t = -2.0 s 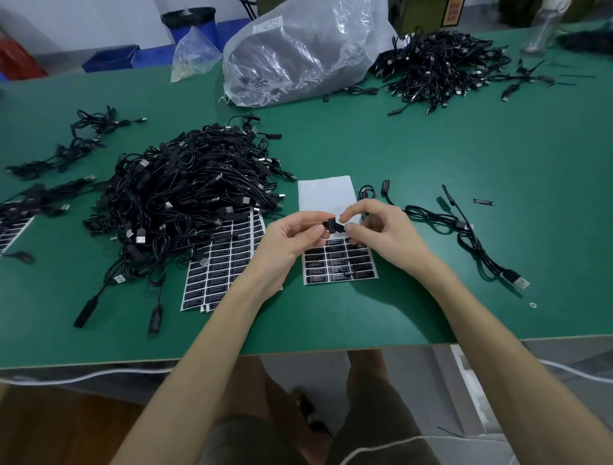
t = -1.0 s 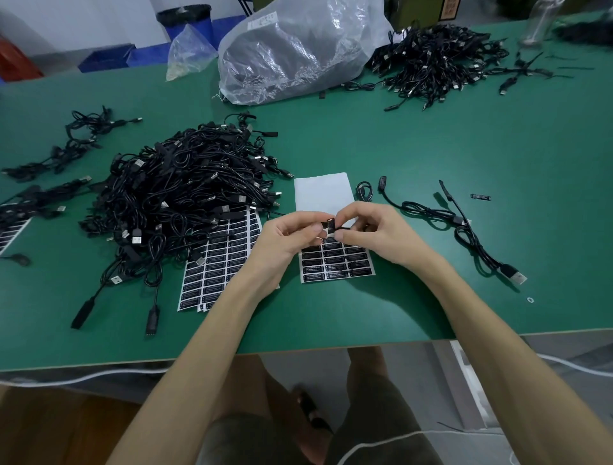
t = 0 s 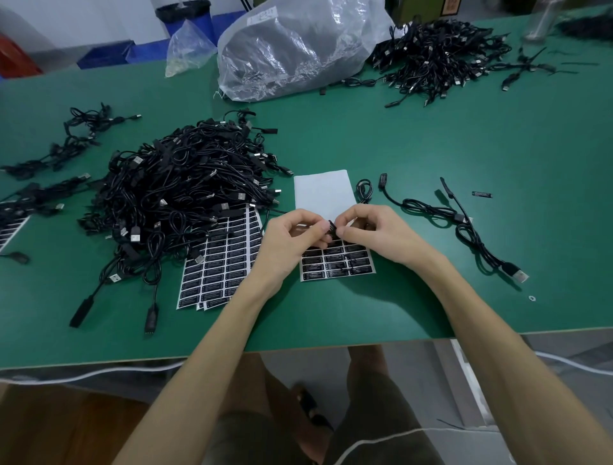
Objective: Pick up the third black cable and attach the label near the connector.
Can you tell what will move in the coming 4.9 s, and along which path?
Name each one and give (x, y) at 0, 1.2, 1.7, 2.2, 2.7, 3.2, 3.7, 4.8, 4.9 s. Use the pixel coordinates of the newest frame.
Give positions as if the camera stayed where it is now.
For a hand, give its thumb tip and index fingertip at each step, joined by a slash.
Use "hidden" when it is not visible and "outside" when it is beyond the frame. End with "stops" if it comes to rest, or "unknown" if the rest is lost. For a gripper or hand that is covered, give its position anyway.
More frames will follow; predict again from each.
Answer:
left hand: (325, 227)/(326, 228) (328, 233)/(324, 219) (324, 229)/(323, 215) (327, 231)/(325, 216) (329, 234)/(326, 218) (329, 235)/(327, 220) (330, 236)/(328, 222) (319, 233)/(320, 222) (317, 232)/(318, 221)

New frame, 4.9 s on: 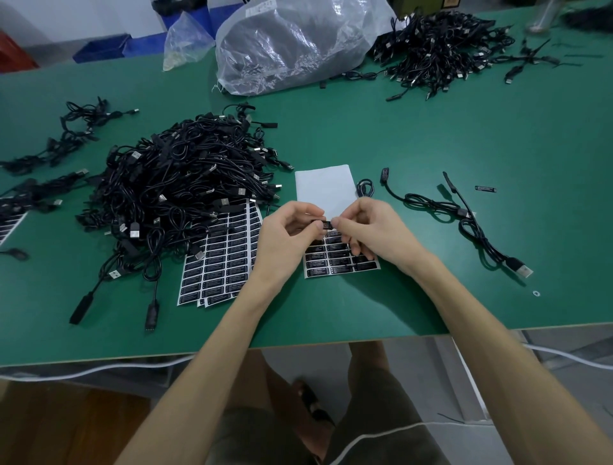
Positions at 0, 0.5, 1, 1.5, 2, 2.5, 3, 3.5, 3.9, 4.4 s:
left hand: (318, 228)/(319, 216) (317, 223)/(319, 215) (322, 227)/(328, 219) (327, 230)/(327, 222) stops

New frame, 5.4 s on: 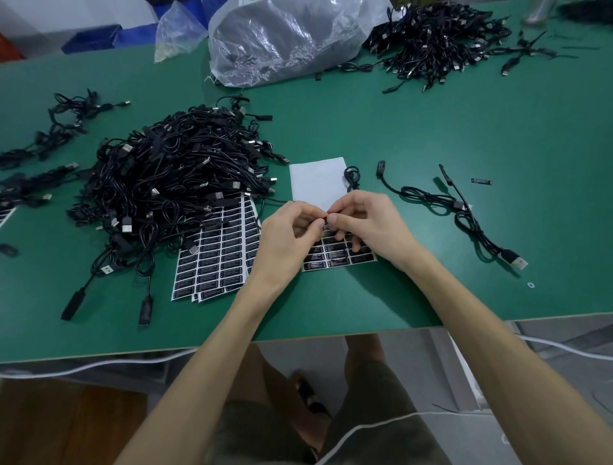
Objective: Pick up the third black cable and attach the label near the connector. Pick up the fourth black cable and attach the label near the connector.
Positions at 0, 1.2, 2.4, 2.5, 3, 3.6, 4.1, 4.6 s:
black USB cable (third): (351, 180) (381, 166) (388, 168) stops
black USB cable (fourth): hidden (291, 206) (271, 198) (271, 197) (294, 148) (332, 163) (349, 180) (348, 181)
small black label (first): (325, 220) (376, 194) hidden hidden (405, 202) stops
left hand: (319, 224)/(326, 217) (290, 209)/(285, 210) (259, 174)/(264, 164) (263, 174)/(263, 174) (287, 134)/(294, 140) (331, 161)/(319, 157) (301, 176)/(319, 189) (301, 182)/(315, 208)
right hand: (328, 218)/(331, 213) (362, 192)/(352, 194) (345, 209)/(335, 190) (340, 214)/(331, 197) (317, 209)/(309, 199) (309, 199)/(309, 195) (346, 194)/(343, 196) (347, 194)/(343, 194)

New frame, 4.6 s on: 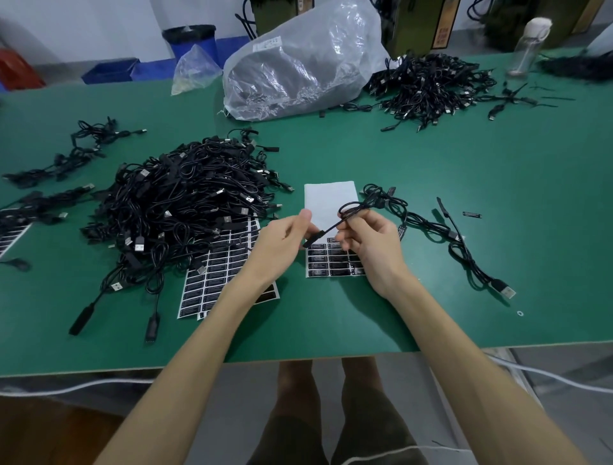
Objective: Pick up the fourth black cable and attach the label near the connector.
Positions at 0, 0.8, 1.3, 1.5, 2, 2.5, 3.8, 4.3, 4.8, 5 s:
black USB cable (fourth): (350, 211) (353, 210) (378, 217) (383, 218) (376, 224) (371, 227) (371, 226) (371, 228) (370, 215) (370, 215)
small black label (second): hidden hidden hidden hidden hidden hidden (328, 240) (327, 239) (330, 225) (333, 225)
left hand: (306, 210)/(318, 234) (326, 212)/(330, 213) (347, 247)/(339, 227) (339, 240)/(333, 229) (330, 229)/(327, 236) (334, 247)/(330, 231) (339, 244)/(328, 235) (337, 243)/(332, 244) (323, 232)/(326, 224) (325, 233)/(330, 227)
right hand: (348, 223)/(345, 222) (369, 203)/(361, 210) (370, 210)/(364, 213) (374, 211)/(368, 213) (362, 218)/(357, 219) (358, 221)/(354, 221) (358, 220)/(354, 220) (357, 221)/(353, 221) (334, 229)/(330, 218) (339, 227)/(335, 225)

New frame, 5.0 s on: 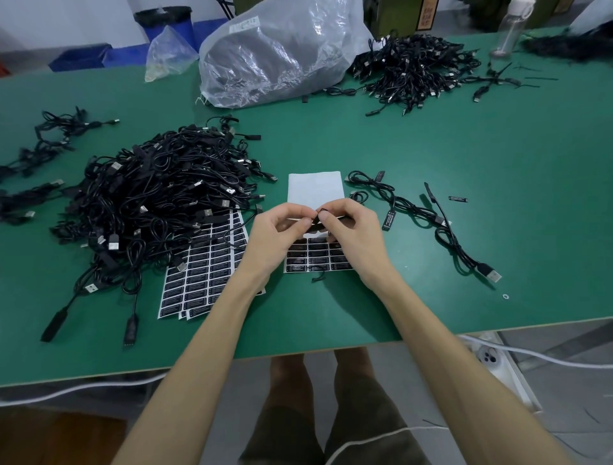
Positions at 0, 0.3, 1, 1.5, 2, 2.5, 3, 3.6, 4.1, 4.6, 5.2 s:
small black label (second): (317, 215) (324, 209) (317, 212) (317, 214) (320, 213) (326, 211) (323, 212) (323, 218) (317, 215) (318, 211) (328, 207)
right hand: (324, 216)/(320, 215) (334, 210)/(327, 209) (323, 213)/(321, 208) (347, 200)/(336, 198) (333, 209)/(331, 210) (338, 211)/(338, 204) (337, 212)/(336, 206) (331, 213)/(332, 206) (325, 211)/(330, 202) (322, 219)/(321, 219) (331, 216)/(333, 216)

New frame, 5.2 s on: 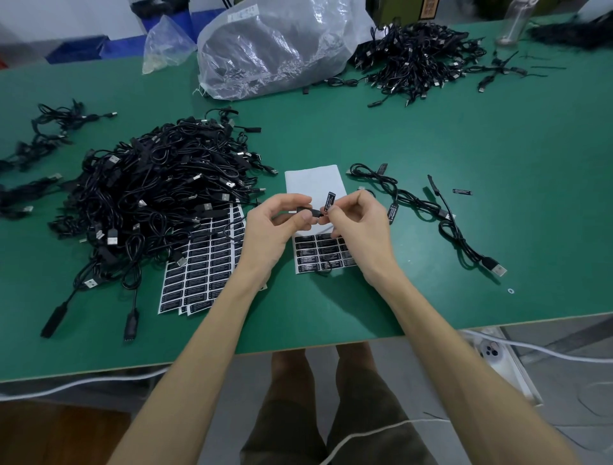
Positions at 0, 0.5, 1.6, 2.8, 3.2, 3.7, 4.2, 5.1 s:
black USB cable (fourth): (364, 196) (364, 198) (365, 199) (367, 197) (366, 197) (360, 199) (368, 194) (388, 186)
small black label (second): (329, 200) (318, 205) (317, 210) (317, 213) (319, 217) (313, 216) (321, 206) hidden
left hand: (310, 215)/(307, 202) (307, 212)/(308, 199) (317, 219)/(313, 204) (318, 224)/(315, 211) (313, 221)/(313, 214) (304, 217)/(303, 210) (301, 214)/(305, 205) (289, 215)/(306, 208)
right hand: (333, 210)/(334, 210) (329, 211)/(324, 208) (330, 210)/(324, 204) (330, 214)/(325, 208) (325, 215)/(324, 210) (330, 206)/(323, 203) (341, 206)/(333, 202) (362, 211)/(374, 191)

